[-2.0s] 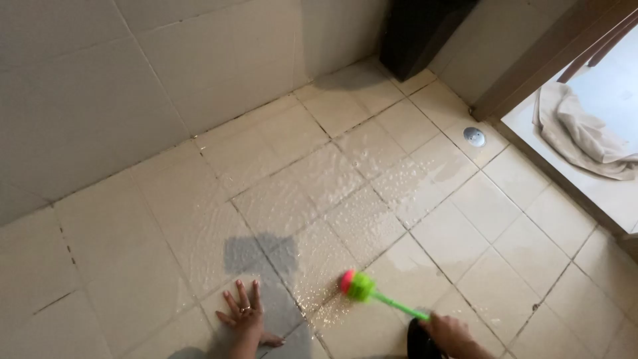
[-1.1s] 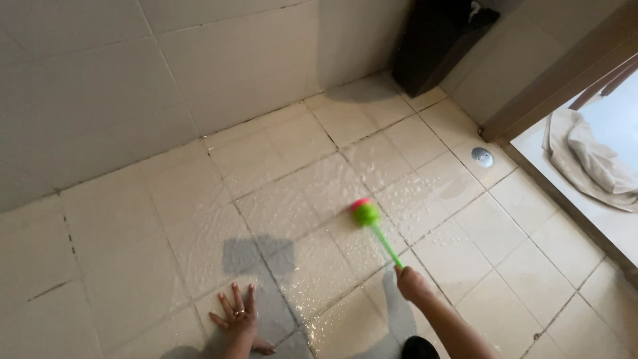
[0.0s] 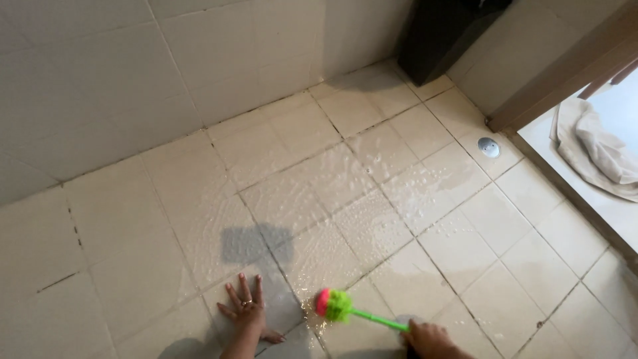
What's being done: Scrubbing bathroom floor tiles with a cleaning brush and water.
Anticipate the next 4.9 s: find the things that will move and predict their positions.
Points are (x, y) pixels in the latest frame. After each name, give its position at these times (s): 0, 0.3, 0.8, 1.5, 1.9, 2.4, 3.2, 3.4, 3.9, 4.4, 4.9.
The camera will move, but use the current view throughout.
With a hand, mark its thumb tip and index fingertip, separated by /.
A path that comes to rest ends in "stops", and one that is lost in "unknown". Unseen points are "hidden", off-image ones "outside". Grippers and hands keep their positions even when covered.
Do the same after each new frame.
green toilet brush with pink tip: (359, 313) (395, 268) (340, 288) (357, 181) (321, 155) (323, 169) (379, 159) (308, 225) (299, 192) (333, 132) (300, 170)
left hand: (282, 342)/(254, 275) (282, 342)/(254, 276) (283, 342)/(257, 276) (239, 338)/(248, 300) outside/(216, 305) (219, 350)/(226, 296) (250, 272)/(242, 254) (242, 262)/(230, 246) stops
right hand: (403, 327)/(415, 324) (419, 321)/(429, 330) (380, 314)/(391, 311) (378, 227)/(379, 224) (333, 191)/(343, 198) (357, 209)/(352, 198) (388, 207)/(385, 194) (353, 230)/(363, 235) (340, 200)/(350, 201) (341, 163)/(347, 178) (338, 207)/(337, 198)

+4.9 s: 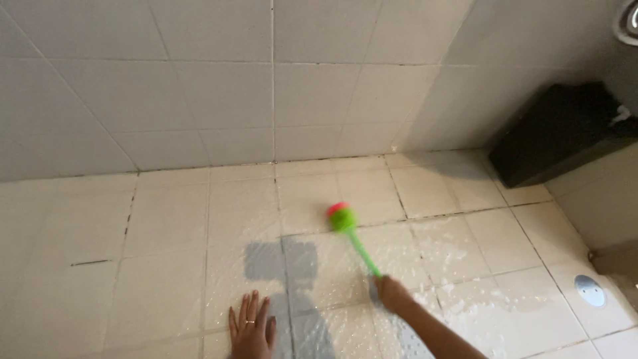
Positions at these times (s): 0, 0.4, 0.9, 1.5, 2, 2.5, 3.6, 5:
green toilet brush with pink tip: (353, 236) (367, 252) (353, 301) (408, 271) (423, 254) (420, 260) (390, 351) (346, 221)
right hand: (381, 289)/(383, 278) (389, 298)/(397, 306) (394, 336)/(405, 336) (438, 321)/(446, 311) (430, 304)/(438, 315) (438, 322)/(439, 307) outside (369, 252)/(381, 260)

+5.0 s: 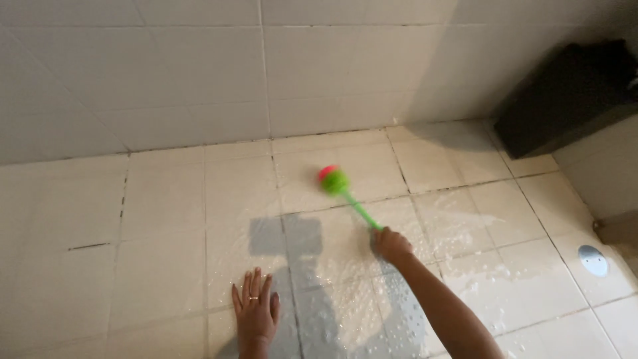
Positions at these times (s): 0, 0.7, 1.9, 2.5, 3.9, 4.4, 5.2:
green toilet brush with pink tip: (350, 198) (294, 204) (328, 271) (429, 229) (522, 270) (458, 228) (436, 238)
right hand: (373, 229)/(386, 236) (327, 227)/(342, 228) (370, 288)/(381, 291) (450, 270)/(459, 284) (526, 336)/(519, 322) (463, 273)/(465, 289) (453, 286)/(458, 302)

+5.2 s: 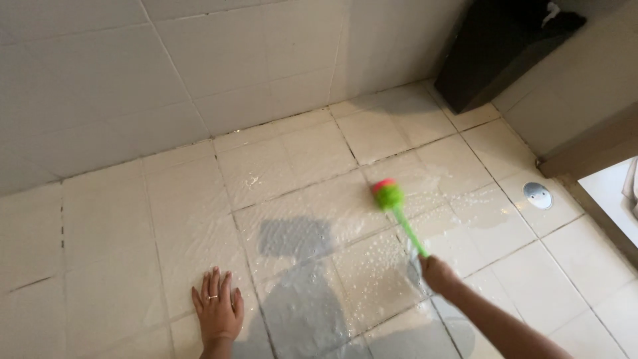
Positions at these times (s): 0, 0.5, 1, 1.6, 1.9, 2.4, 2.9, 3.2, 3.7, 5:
green toilet brush with pink tip: (400, 214) (359, 294) (464, 271) (401, 279) (388, 291) (433, 264) (444, 255) (490, 276) (435, 305) (391, 247)
left hand: (237, 292)/(228, 273) (238, 290)/(226, 272) (347, 309)/(345, 283) (342, 307)/(342, 282) (340, 305)/(341, 282) (340, 305)/(341, 282) (339, 306)/(341, 284) (341, 305)/(342, 282) (340, 303)/(341, 280) (273, 326)/(274, 304)
right hand: (419, 258)/(427, 272) (406, 333)/(407, 323) (466, 321)/(467, 328) (440, 315)/(447, 322) (430, 319)/(437, 328) (450, 307)/(456, 320) (458, 292)/(459, 310) (481, 316)/(480, 335) (476, 341)/outside (422, 281)/(433, 289)

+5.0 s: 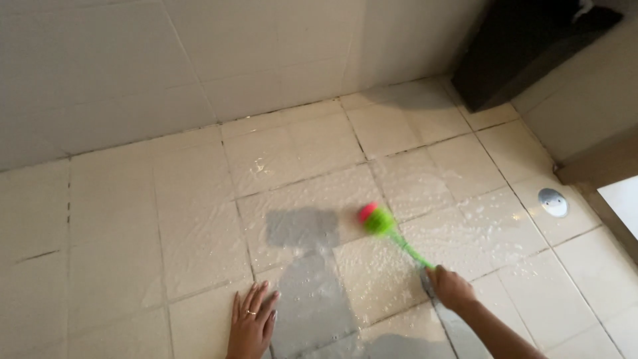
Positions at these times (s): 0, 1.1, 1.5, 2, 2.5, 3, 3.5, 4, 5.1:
green toilet brush with pink tip: (395, 236) (215, 248) (109, 256) (191, 310) (97, 272) (139, 256) (192, 307) (108, 342) (70, 358)
left hand: (274, 312)/(276, 291) (260, 271)/(278, 276) (90, 303)/(81, 319) outside/(136, 337) (117, 324)/(108, 309) (134, 307)/(126, 296) outside/(129, 340) outside outside
right hand: (426, 270)/(437, 278) (262, 269)/(273, 284) (264, 278)/(269, 255) (287, 274)/(286, 247) (287, 281)/(287, 254) (283, 284)/(284, 258) (284, 280)/(284, 254) (282, 275)/(281, 250) (282, 274)/(280, 250)

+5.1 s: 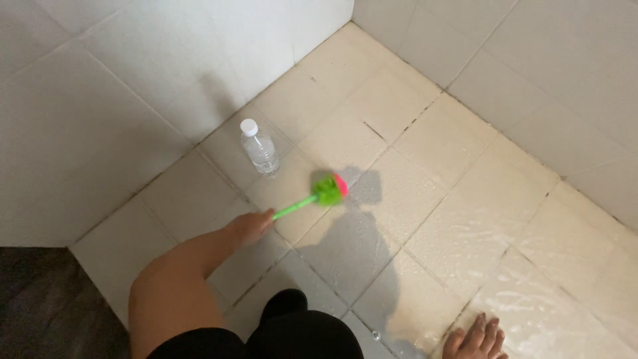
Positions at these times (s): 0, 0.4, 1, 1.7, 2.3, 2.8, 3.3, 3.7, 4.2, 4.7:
green toilet brush with pink tip: (310, 199) (333, 189) (401, 264) (408, 189) (333, 221) (331, 227) (347, 227) (285, 120) (283, 128) (350, 180)
clear plastic bottle with white cap: (259, 149) (259, 149) (259, 149) (259, 149) (259, 149) (259, 149) (282, 139) (442, 180) (454, 186) (454, 186)
left hand: (270, 222)/(267, 215) (299, 210)/(293, 209) (373, 238)/(353, 236) (375, 212)/(372, 201) (294, 239)/(290, 229) (298, 257)/(293, 250) (307, 248)/(303, 239) (267, 152)/(261, 157) (273, 163)/(268, 168) (311, 200)/(313, 192)
right hand: (460, 328)/(482, 315) (461, 331)/(483, 318) (453, 332)/(478, 317) (447, 329)/(471, 314) (441, 293)/(461, 278) (257, 164)/(280, 126) (264, 134)/(279, 118) (422, 162)/(454, 162) (354, 272)/(367, 251) (359, 284)/(368, 262)

